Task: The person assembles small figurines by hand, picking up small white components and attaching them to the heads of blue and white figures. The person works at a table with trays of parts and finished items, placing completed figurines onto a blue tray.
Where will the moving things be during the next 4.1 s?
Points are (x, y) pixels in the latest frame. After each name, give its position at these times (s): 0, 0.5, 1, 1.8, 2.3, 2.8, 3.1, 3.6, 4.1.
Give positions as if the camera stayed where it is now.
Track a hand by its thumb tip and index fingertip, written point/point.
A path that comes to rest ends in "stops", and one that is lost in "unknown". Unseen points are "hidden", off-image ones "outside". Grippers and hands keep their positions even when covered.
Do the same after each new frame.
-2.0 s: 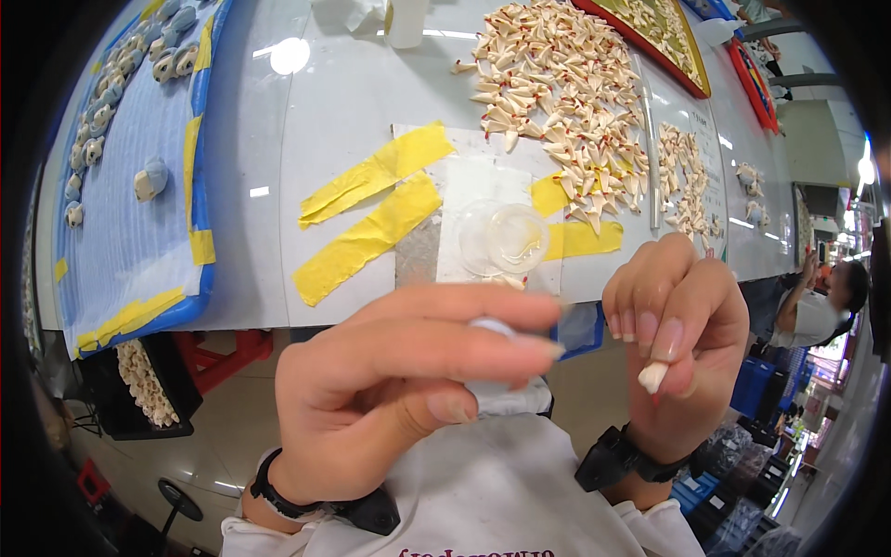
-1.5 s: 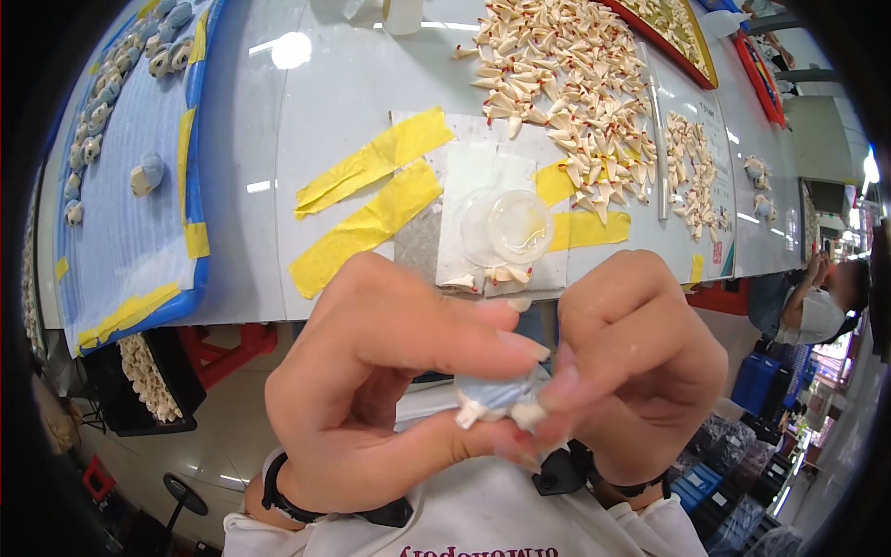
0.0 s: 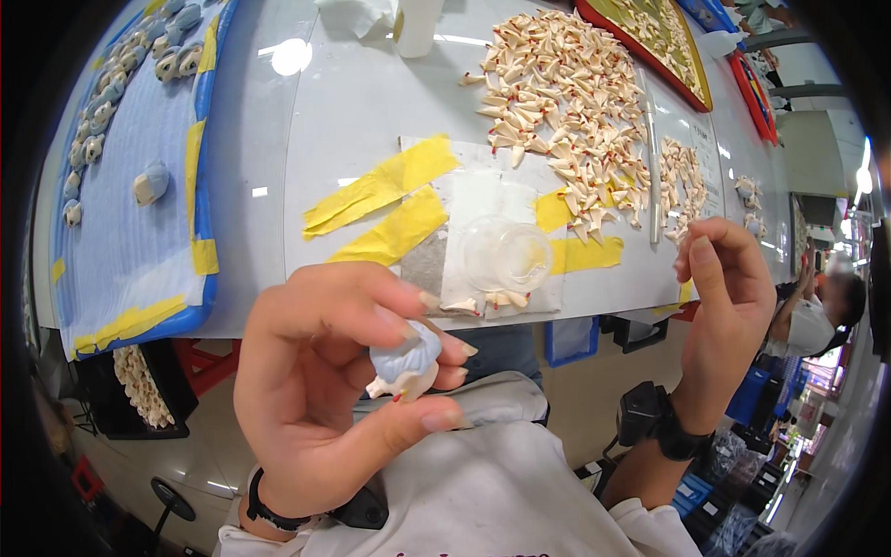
blue-haired figurine head: (405, 362) (383, 370) (385, 365) (425, 380) (470, 395) (546, 409) (691, 338) (770, 223) (763, 209)
blue-haired figurine head: (150, 182) (150, 182) (150, 182) (150, 182) (150, 182) (150, 182) (150, 182) (150, 182) (137, 158)
small white ear piece: (406, 386) (366, 374) hidden hidden hidden hidden hidden hidden hidden
small white ear piece: (686, 240) (708, 275) (636, 237) (574, 312) (506, 385) (555, 403) hidden hidden hidden
left hand: (480, 425)/(379, 318) (479, 445)/(399, 320) (444, 433)/(377, 362) (495, 448)/(423, 310) (511, 478)/(456, 345) (520, 433)/(529, 364) (521, 459)/(540, 401) (140, 261)/(150, 207) (120, 215)/(110, 187)
right hand: (700, 241)/(703, 225) (706, 291)/(707, 246) (642, 241)/(664, 218) (546, 338)/(590, 312) (497, 402)/(528, 381) (559, 461)/(600, 368) (655, 365)/(672, 299) (756, 233)/(764, 214) (731, 244)/(735, 239)

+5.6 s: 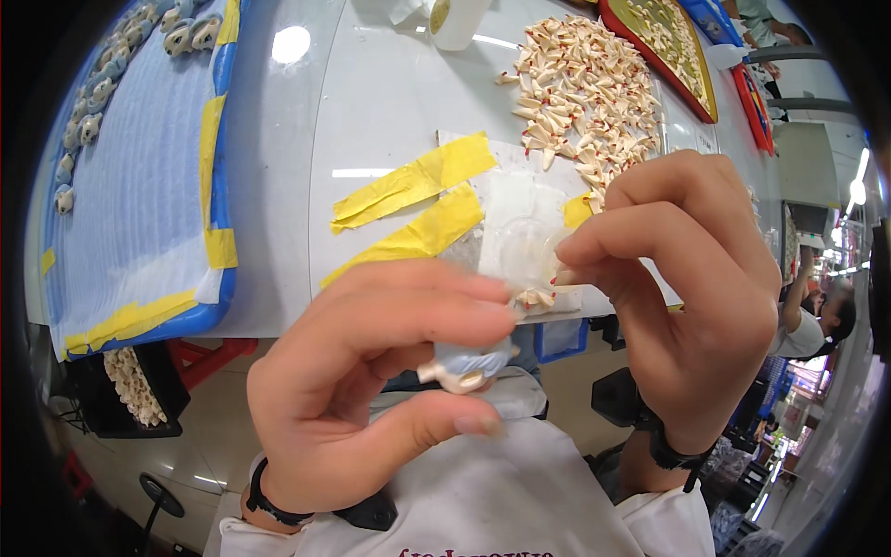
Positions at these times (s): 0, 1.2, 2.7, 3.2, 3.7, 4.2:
blue-haired figurine head: (468, 365) (434, 358) (454, 372) (483, 372) (453, 384) (480, 389)
small white ear piece: (561, 274) (465, 365) (472, 384) (484, 391) (420, 391) hidden
small white ear piece: hidden hidden hidden (743, 289) (576, 263) (562, 270)
left hand: (504, 443)/(466, 317) (482, 412)/(414, 307) (478, 410)/(450, 322) (532, 418)/(449, 309) (502, 434)/(436, 341) (531, 455)/(465, 328)
right hand: (597, 255)/(611, 238) (636, 216)/(637, 189) (732, 286)/(738, 280) (749, 291)/(752, 284) (605, 271)/(626, 262) (599, 280)/(613, 273)

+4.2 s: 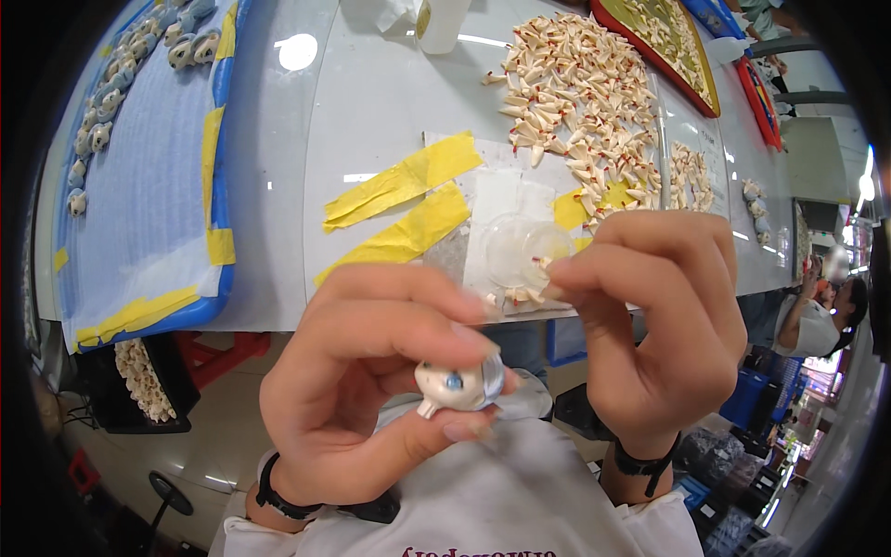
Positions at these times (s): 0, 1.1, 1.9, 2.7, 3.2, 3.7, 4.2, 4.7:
blue-haired figurine head: (458, 382) (510, 385) (763, 224) hidden hidden hidden hidden hidden
blue-haired figurine head: hidden hidden hidden (104, 191) (202, 397) (403, 349) (420, 341) (459, 379)
small white ear piece: (544, 265) (534, 387) hidden hidden hidden hidden hidden hidden
small white ear piece: hidden hidden hidden hidden hidden (670, 237) (566, 275) (640, 341)
left hand: (500, 448)/(437, 320) (546, 461)/(479, 324) unknown
right hand: (585, 275)/(595, 266) (550, 400)/(574, 381) (757, 237)/(768, 214) (745, 231)/(751, 226) (754, 260)/(744, 251) (674, 233)/(698, 219) (608, 269)/(618, 246) (643, 346)/(678, 311)

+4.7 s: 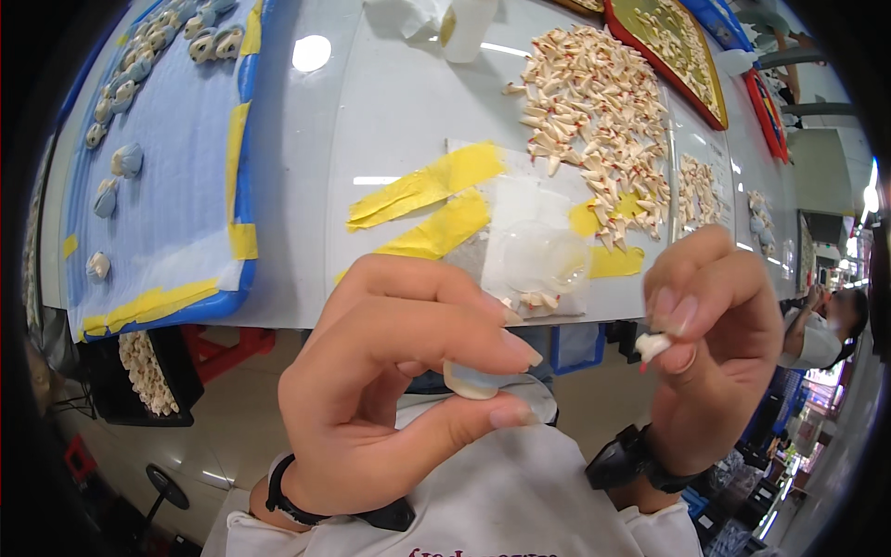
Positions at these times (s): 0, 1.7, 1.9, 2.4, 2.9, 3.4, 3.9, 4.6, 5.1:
blue-haired figurine head: (477, 379) (484, 370) (477, 367) (479, 377) (476, 393) (494, 400) (518, 403) (543, 391) (764, 242)
small white ear piece: (651, 345) (492, 390) (451, 372) (443, 378) hidden hidden hidden hidden hidden
small white ear piece: hidden (643, 210) (637, 218) (713, 232) (637, 262) (563, 274) (544, 406) (563, 387) hidden
left hand: (517, 429)/(482, 338) (513, 419)/(486, 337) (518, 412)/(483, 334) (519, 431)/(474, 335) (498, 477)/(478, 383) (497, 465)/(480, 371) (537, 466)/(495, 366) (592, 446)/(503, 307) (275, 400)/(225, 229)
right hand: (654, 349)/(687, 317) (666, 219)/(667, 195) (664, 220)/(661, 204) (721, 236)/(726, 226) (633, 267)/(657, 249) (600, 280)/(606, 270) (532, 411)/(581, 405) (540, 440)/(585, 387) (761, 255)/(773, 221)

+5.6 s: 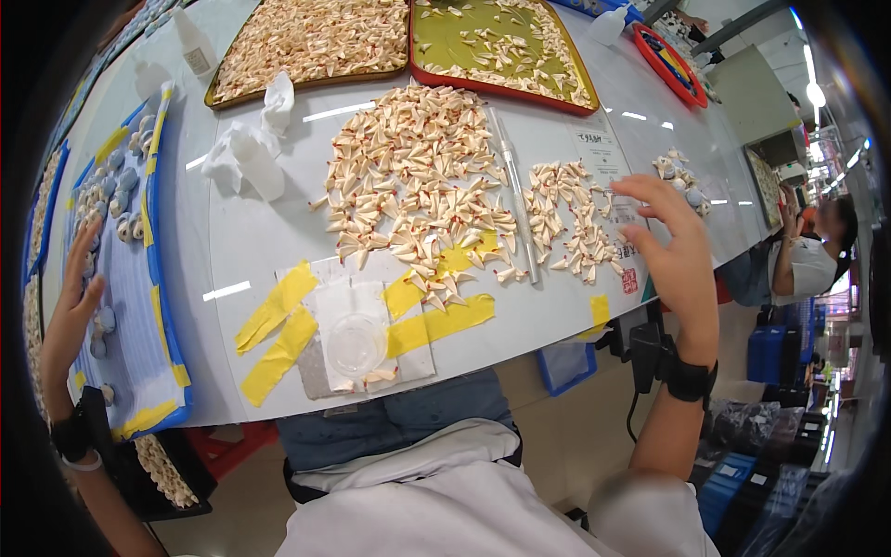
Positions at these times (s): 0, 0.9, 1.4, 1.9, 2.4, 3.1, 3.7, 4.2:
blue-haired figurine head: hidden (66, 337) (221, 445) (256, 431) (264, 428) (304, 431) (359, 457) (338, 463)
small white ear piece: hidden hidden (461, 296) (397, 349) (415, 372) (450, 432) (391, 467) (362, 461)
left hand: (100, 281)/(90, 235) (50, 327)/(57, 320) (225, 475)/(221, 408) (249, 458)/(267, 392) (262, 467)/(266, 380) (327, 466)/(301, 396) (381, 505)/(344, 429) (359, 485)/(319, 433)
right hand: (640, 227)/(630, 189) (691, 229)/(685, 221) (475, 301)/(477, 269) (429, 342)/(413, 324) (407, 389)/(444, 351) (435, 438)/(486, 397) (385, 473)/(412, 452) (379, 480)/(436, 429)

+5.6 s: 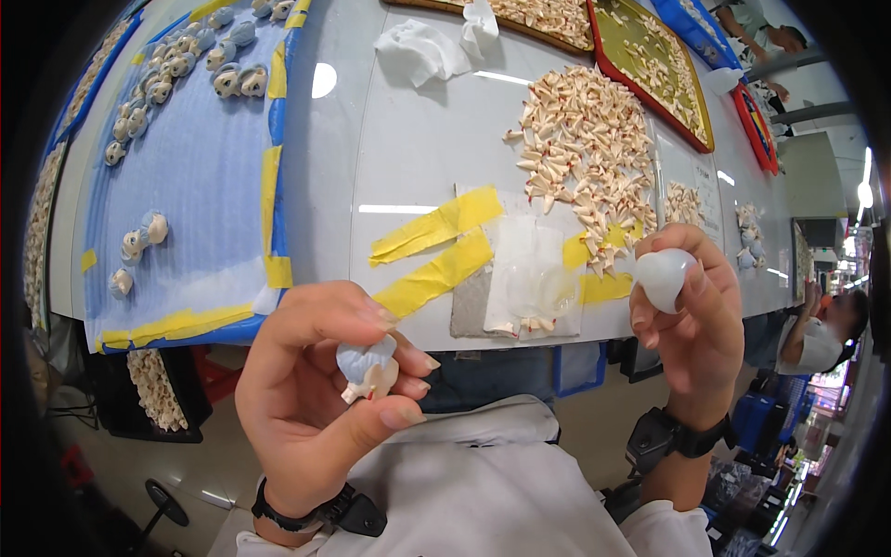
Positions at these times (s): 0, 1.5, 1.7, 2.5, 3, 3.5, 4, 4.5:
blue-haired figurine head: (368, 369) (351, 367) (352, 366) (354, 383) (353, 389) (418, 405) (426, 401) (408, 391)
small white ear piece: (373, 379) (354, 378) (353, 377) (338, 388) (328, 394) (386, 410) (395, 401) (380, 390)
white plastic glue bottle: (665, 277) (669, 279) (686, 259) (499, 84) stops
left hand: (434, 419)/(363, 312) (407, 411)/(341, 317) (401, 406)/(344, 325) (394, 426)/(352, 347) (399, 428)/(340, 351) (461, 438)/(415, 375) (466, 434)/(425, 371) (455, 434)/(395, 362)
right hand: (699, 270)/(654, 243) (698, 287)/(687, 239) (705, 276)/(692, 240) (530, 104)/(500, 50) (721, 197)/(716, 160) (702, 241)/(703, 221) (678, 227)/(682, 215) (682, 233)/(683, 212)

